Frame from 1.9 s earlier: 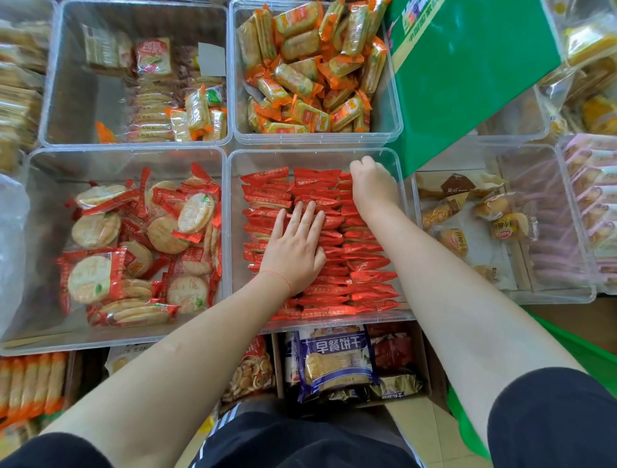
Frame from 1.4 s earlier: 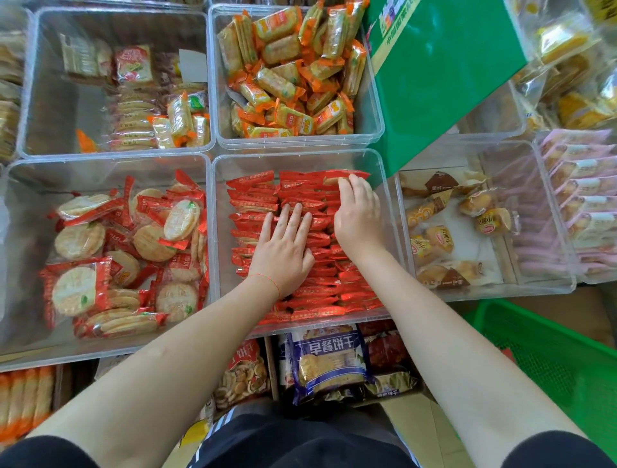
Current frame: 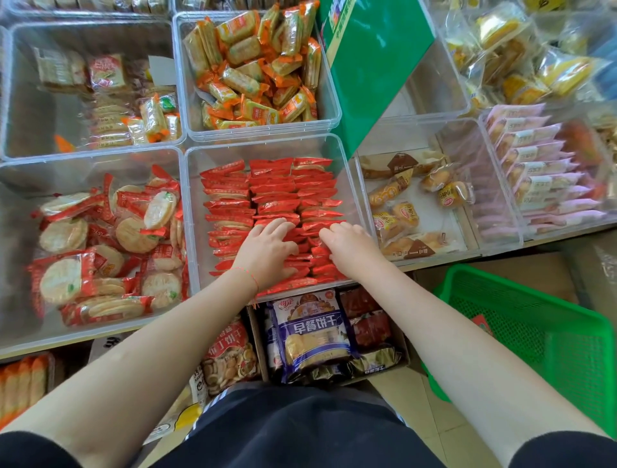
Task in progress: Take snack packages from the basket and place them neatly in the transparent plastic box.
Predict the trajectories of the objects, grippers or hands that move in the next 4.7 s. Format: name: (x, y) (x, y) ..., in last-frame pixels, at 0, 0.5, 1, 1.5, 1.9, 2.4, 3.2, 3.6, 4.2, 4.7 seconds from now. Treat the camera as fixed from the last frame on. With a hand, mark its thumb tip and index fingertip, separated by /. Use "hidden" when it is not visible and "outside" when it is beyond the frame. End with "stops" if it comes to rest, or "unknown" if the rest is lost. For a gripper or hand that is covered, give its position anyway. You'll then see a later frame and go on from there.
left hand: (299, 268)/(297, 251) (316, 236)/(310, 236) (313, 238)/(308, 233) (309, 236)/(310, 237) (300, 246)/(296, 244) (323, 248)/(313, 248) (320, 250)/(317, 251) (319, 252)/(313, 253) (325, 264)/(319, 260) (321, 259)/(318, 261)
right hand: (336, 246)/(328, 242) (350, 234)/(350, 240) (340, 239)/(334, 242) (342, 230)/(335, 236) (347, 241)/(337, 244) (342, 238)/(336, 241) (347, 246)/(341, 249) (363, 248)/(356, 252) (341, 255)/(333, 260) (351, 248)/(345, 246)

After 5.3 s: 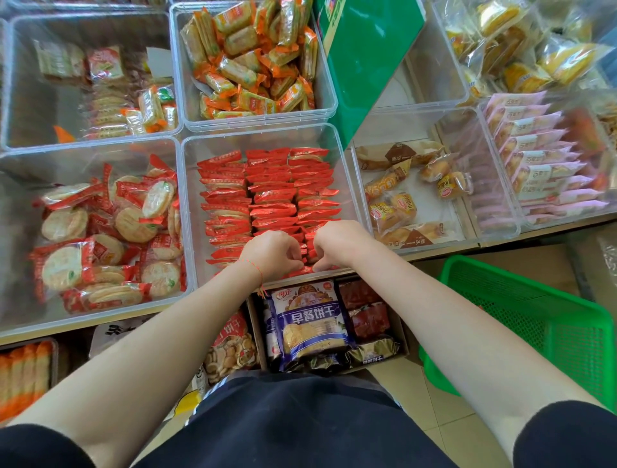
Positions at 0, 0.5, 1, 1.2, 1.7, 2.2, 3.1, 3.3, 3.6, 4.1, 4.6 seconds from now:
left hand: (303, 262)/(297, 261) (321, 261)/(316, 258) (317, 255)/(307, 264) (290, 221)/(289, 205) (277, 207)/(276, 191) (285, 206)/(279, 179) (311, 193)/(301, 168) (301, 192)/(297, 165) (282, 186)/(269, 158) (254, 199)/(231, 174) (244, 194)/(226, 187)
right hand: (312, 266)/(325, 257) (321, 254)/(323, 255) (350, 240)/(342, 244) (318, 224)/(311, 207) (309, 196)/(306, 183) (296, 169)/(303, 163) (315, 150)/(313, 149) (320, 152)/(318, 156) (313, 164)/(306, 149) (269, 180)/(272, 154) (267, 175)/(270, 170)

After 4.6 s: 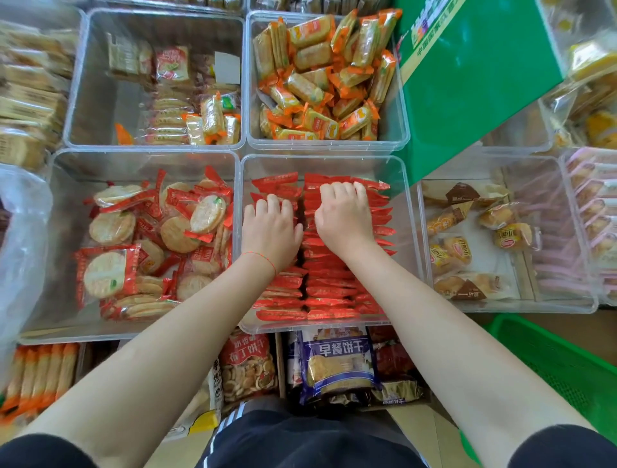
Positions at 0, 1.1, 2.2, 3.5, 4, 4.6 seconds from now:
left hand: (298, 222)/(279, 210) (275, 208)/(270, 206) (275, 208)/(271, 208) (274, 235)/(272, 240) (280, 251)/(280, 251) (261, 244)/(265, 253)
right hand: (326, 205)/(328, 199) (303, 178)/(297, 181) (303, 192)/(295, 194) (297, 232)/(298, 229) (291, 257)/(290, 246) (306, 247)/(306, 252)

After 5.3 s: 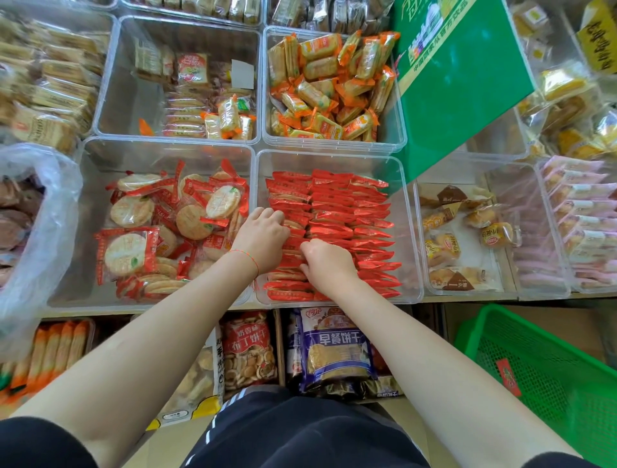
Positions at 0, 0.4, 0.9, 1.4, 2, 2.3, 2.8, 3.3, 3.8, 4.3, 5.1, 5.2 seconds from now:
left hand: (280, 241)/(283, 239) (277, 245)/(280, 246) (276, 245)/(276, 245) (282, 254)/(278, 253) (308, 225)/(299, 227) (309, 210)/(309, 208) (315, 211)/(316, 212) (314, 211)/(317, 213) (312, 209)/(307, 211) (313, 175)/(315, 177) (307, 175)/(309, 174) (308, 175)/(310, 173)
right hand: (301, 259)/(306, 252) (311, 253)/(311, 254) (312, 263)/(310, 261) (304, 277)/(308, 282) (339, 211)/(337, 208) (324, 211)/(328, 209) (340, 210)/(335, 211) (343, 210)/(337, 215) (340, 208)/(332, 212) (345, 174)/(336, 173) (355, 177)/(353, 175) (356, 176)/(353, 175)

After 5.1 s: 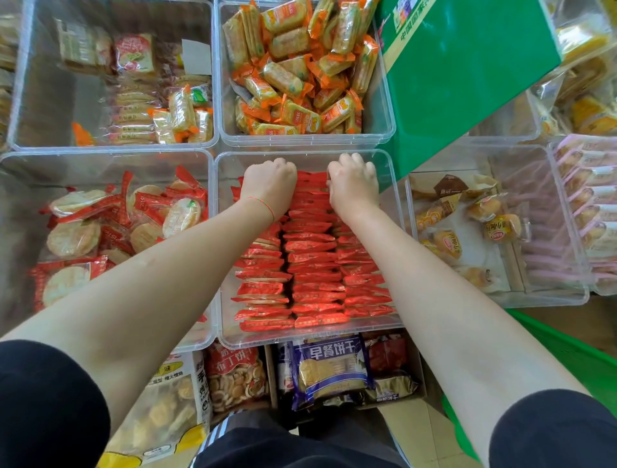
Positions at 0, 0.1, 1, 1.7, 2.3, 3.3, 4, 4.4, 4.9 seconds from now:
left hand: (280, 177)/(283, 176) (282, 178)/(284, 174) (274, 227)/(267, 193) (325, 241)/(317, 210) (291, 256)/(286, 255) (291, 255)/(290, 257) (291, 250)/(290, 253) (290, 253)/(288, 258) (299, 252)/(297, 248)
right hand: (337, 176)/(335, 173) (338, 175)/(335, 174) (352, 229)/(360, 200) (365, 210)/(360, 204) (329, 285)/(332, 279) (326, 281)/(316, 279) (317, 278)/(303, 272) (332, 271)/(320, 269) (312, 276)/(307, 274)

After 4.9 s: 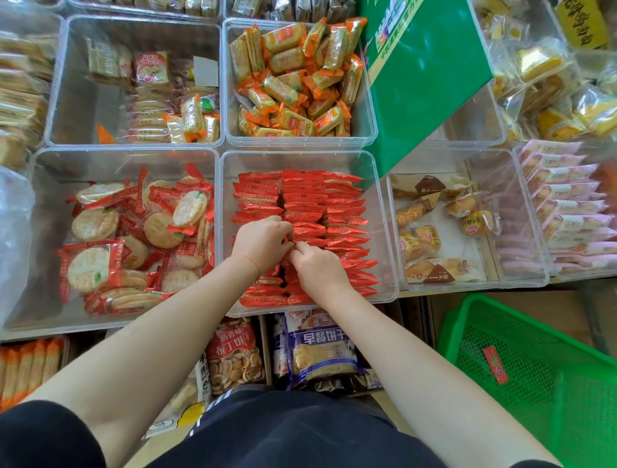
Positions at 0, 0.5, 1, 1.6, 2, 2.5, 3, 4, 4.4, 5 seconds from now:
left hand: (293, 238)/(291, 235) (287, 235)/(281, 238) (282, 226)/(278, 232) (281, 221)/(277, 221) (289, 216)/(293, 218) (263, 205)/(263, 203) (244, 227)/(246, 226) (252, 222)/(250, 223) (241, 241)/(244, 241) (250, 243)/(250, 239)
right hand: (304, 259)/(299, 258) (317, 238)/(316, 237) (316, 224)/(325, 232) (329, 233)/(316, 232) (312, 230)/(304, 231) (312, 212)/(309, 212) (274, 228)/(274, 227) (282, 234)/(277, 237) (266, 258)/(272, 253) (266, 271)/(272, 264)

